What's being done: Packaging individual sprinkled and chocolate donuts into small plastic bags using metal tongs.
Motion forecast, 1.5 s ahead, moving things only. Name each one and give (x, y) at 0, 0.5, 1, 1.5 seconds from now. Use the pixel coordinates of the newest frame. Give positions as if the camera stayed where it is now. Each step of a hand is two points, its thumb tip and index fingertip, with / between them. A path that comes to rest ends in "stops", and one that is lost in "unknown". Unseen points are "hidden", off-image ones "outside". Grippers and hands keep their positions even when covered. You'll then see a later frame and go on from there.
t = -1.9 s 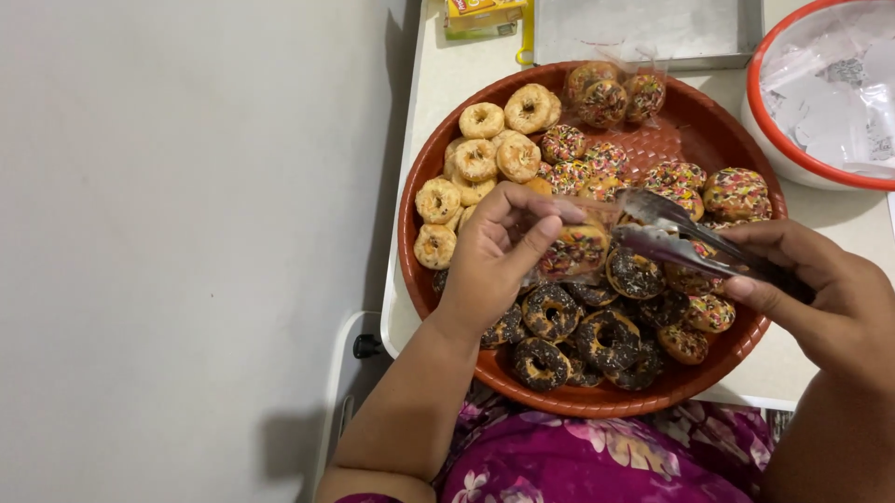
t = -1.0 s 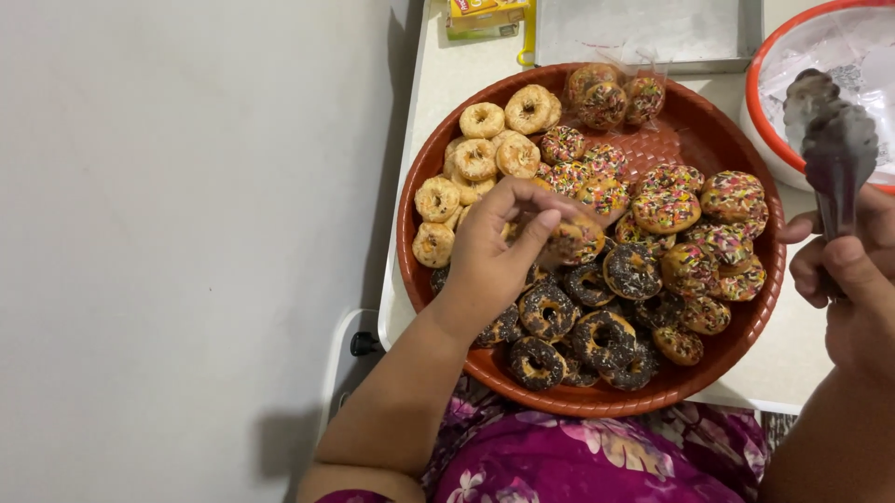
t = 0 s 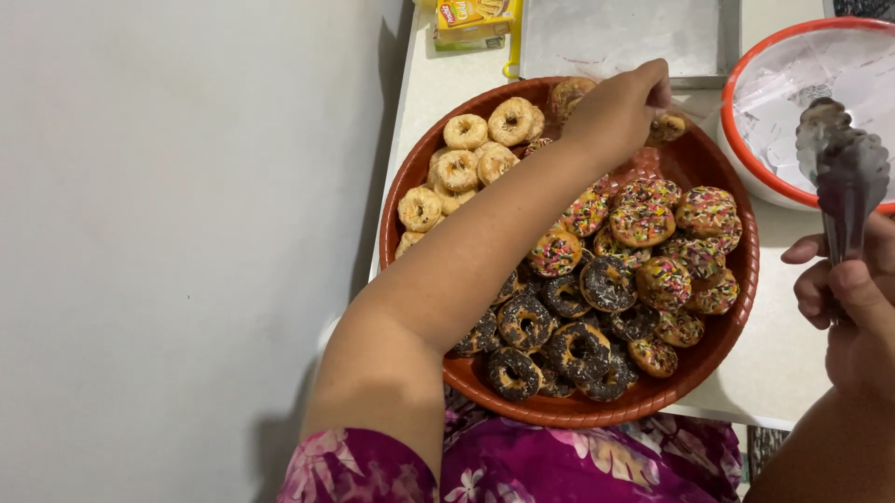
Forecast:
metal tongs: (845, 198) (839, 202) (837, 209) (830, 210)
sprinkled donut in a clear bag: (666, 127) (671, 135) (677, 143) (681, 145)
left hand: (649, 106)/(662, 110) (658, 119)/(669, 113) (661, 119)/(680, 126) (656, 133)/(707, 89)

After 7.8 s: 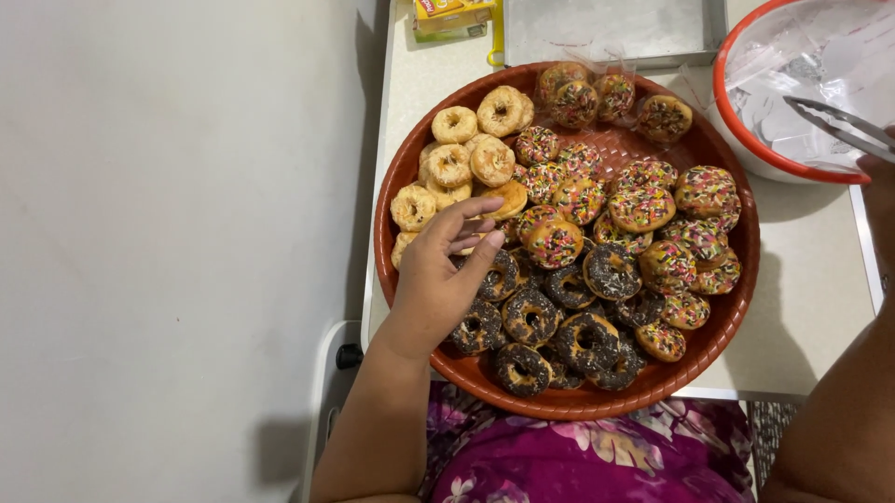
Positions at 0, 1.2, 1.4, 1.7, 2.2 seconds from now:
metal tongs: (860, 133) (719, 244) (740, 239) (751, 238) (754, 233)
left hand: (500, 238)/(502, 203) (546, 238)/(556, 217) (544, 240)/(549, 221) (544, 240)/(540, 236) (543, 247)/(536, 240)
right hand: (860, 157)/(879, 133) (751, 279)/(757, 232) (764, 279)/(775, 224) (774, 279)/(783, 223) (779, 276)/(786, 220)

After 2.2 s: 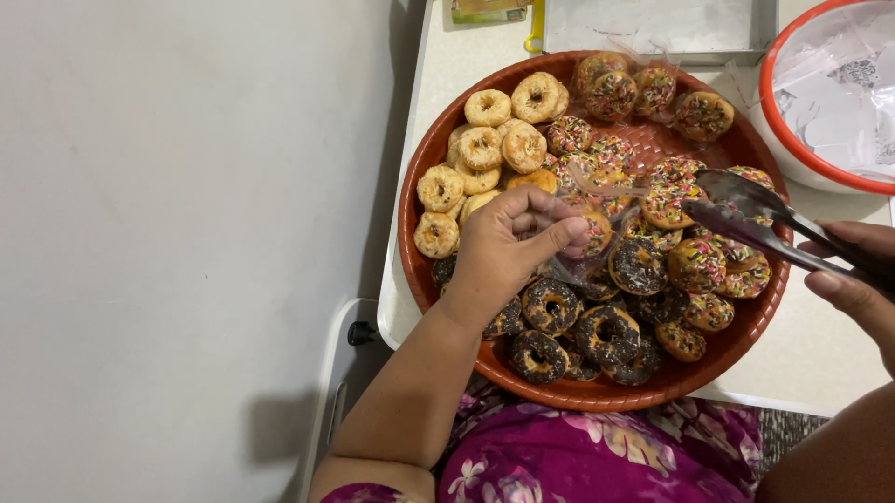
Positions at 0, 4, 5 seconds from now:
metal tongs: (792, 236) (834, 244) (736, 241)
small clear plastic bag: (594, 224) (553, 209) (533, 194)
left hand: (582, 230)/(574, 223) (550, 220)/(537, 208) (524, 201)/(518, 194)
right hand: (815, 281)/(827, 225) (824, 293)/(855, 226) (739, 278)/(761, 210)

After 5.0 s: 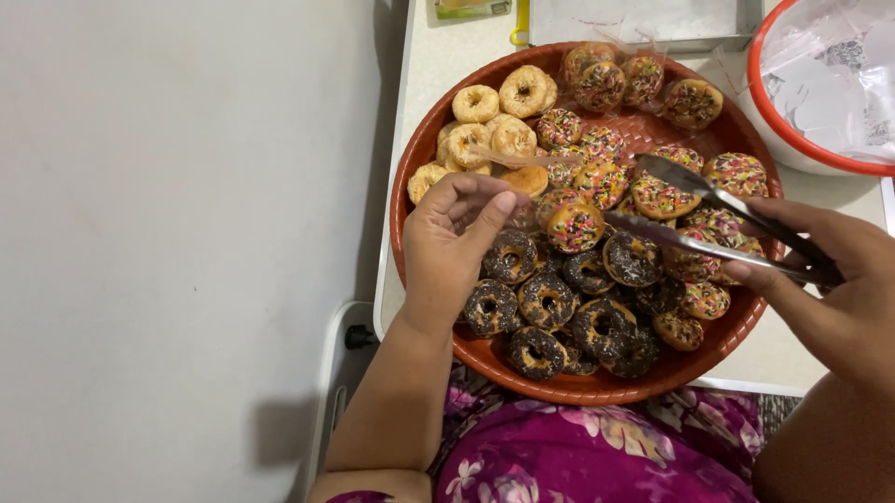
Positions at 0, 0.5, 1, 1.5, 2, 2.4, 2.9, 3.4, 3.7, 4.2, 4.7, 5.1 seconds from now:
metal tongs: (727, 231) (715, 239) (704, 246) (694, 254) (669, 248) (664, 237) (663, 240) (652, 237) (670, 235) (688, 241) (707, 236) (765, 217)
small clear plastic bag: (520, 193) (485, 187) (495, 191) (461, 177) (458, 164) (459, 175) (503, 199) (548, 204) (610, 236) (623, 249) (592, 219) (555, 195)
left hand: (512, 200)/(505, 193) (471, 188)/(476, 170) (462, 187)/(470, 168) (448, 184)/(412, 143) (432, 179)/(422, 178) (449, 185)/(442, 167) (493, 194)/(480, 191) (538, 214)/(525, 204) (565, 240)/(565, 206) (564, 242)/(582, 226) (547, 225)/(532, 227) (522, 213)/(517, 192)

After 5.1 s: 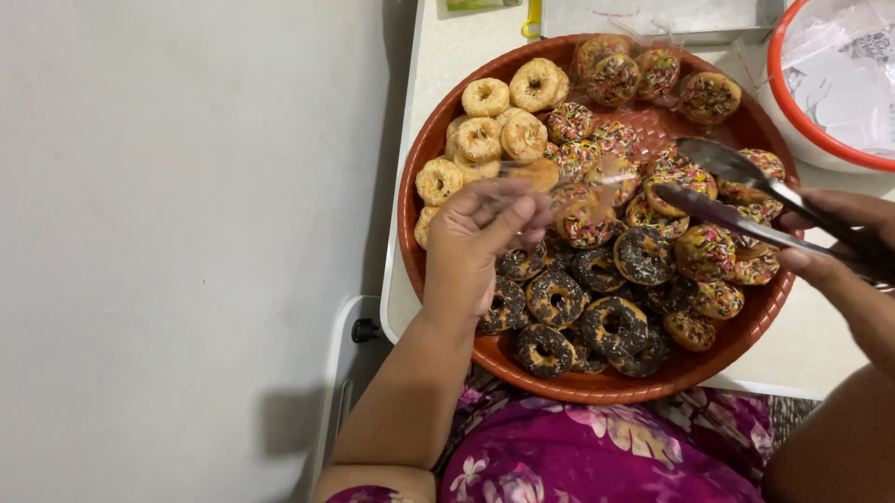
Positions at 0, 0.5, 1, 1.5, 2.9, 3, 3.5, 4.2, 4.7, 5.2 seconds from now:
metal tongs: (783, 217) (800, 206) (818, 187) (782, 180) (762, 179) (769, 181) (756, 216) (737, 223) (732, 227) (720, 231)
small clear plastic bag: (566, 193) (517, 178) (508, 179) (514, 179) (530, 183) (542, 184) (567, 195) (573, 202) (579, 207) (580, 211)
rainbow sprinkled donut: (680, 189) (680, 189) (680, 189) (680, 192) (644, 172) (643, 167) (647, 182) (623, 196) (612, 204) (604, 211)
left hand: (532, 210)/(528, 189) (500, 197)/(493, 181) (500, 202)/(492, 188) (499, 204)/(494, 191) (516, 205)/(510, 187) (523, 207)/(517, 190) (541, 210)/(536, 191) (553, 218)/(549, 195) (567, 230)/(565, 197) (581, 236)/(573, 197)
right hand: (782, 256)/(808, 196) (787, 244)/(827, 183) (821, 223)/(843, 151) (781, 206)/(786, 150) (768, 211)/(774, 145) (775, 216)/(788, 149) (771, 256)/(800, 185) (753, 266)/(780, 194) (746, 268)/(765, 198) (745, 273)/(764, 204)

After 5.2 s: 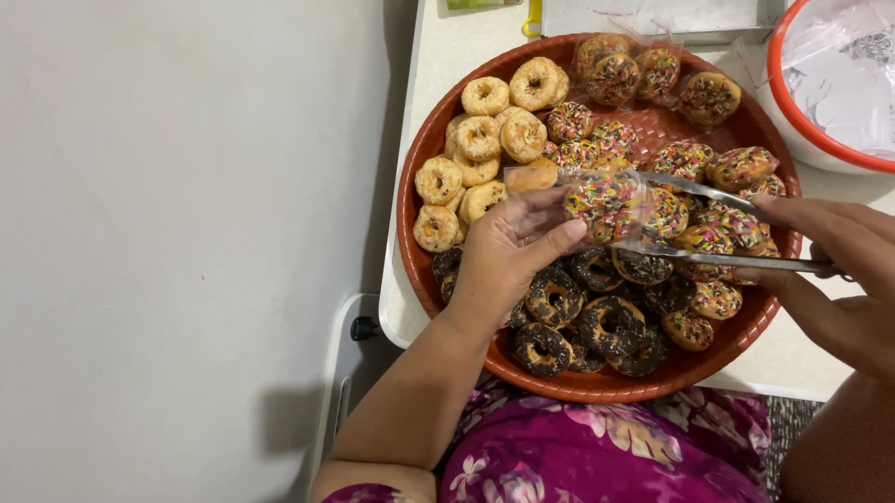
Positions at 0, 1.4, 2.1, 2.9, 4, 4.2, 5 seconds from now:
metal tongs: (720, 228) (733, 259) (727, 262) (725, 261) (801, 220) (793, 238) (754, 241)
small clear plastic bag: (580, 207) (589, 230) (593, 232) (589, 231) (572, 212) (568, 208) (584, 213)
rainbow sprinkled donut: (604, 205) (582, 227) (580, 228) (578, 227) (560, 218) (557, 217) (578, 222)
left hand: (580, 232)/(573, 193) (587, 245)/(590, 208) (592, 246)/(595, 205) (588, 246)/(592, 208) (568, 232)/(559, 194) (565, 229)/(553, 182) (570, 233)/(568, 197)
right hand: (745, 270)/(765, 201) (772, 304)/(775, 232) (768, 301)/(777, 236) (764, 299)/(768, 238) (814, 269)/(842, 198) (805, 284)/(812, 213) (768, 268)/(778, 225)

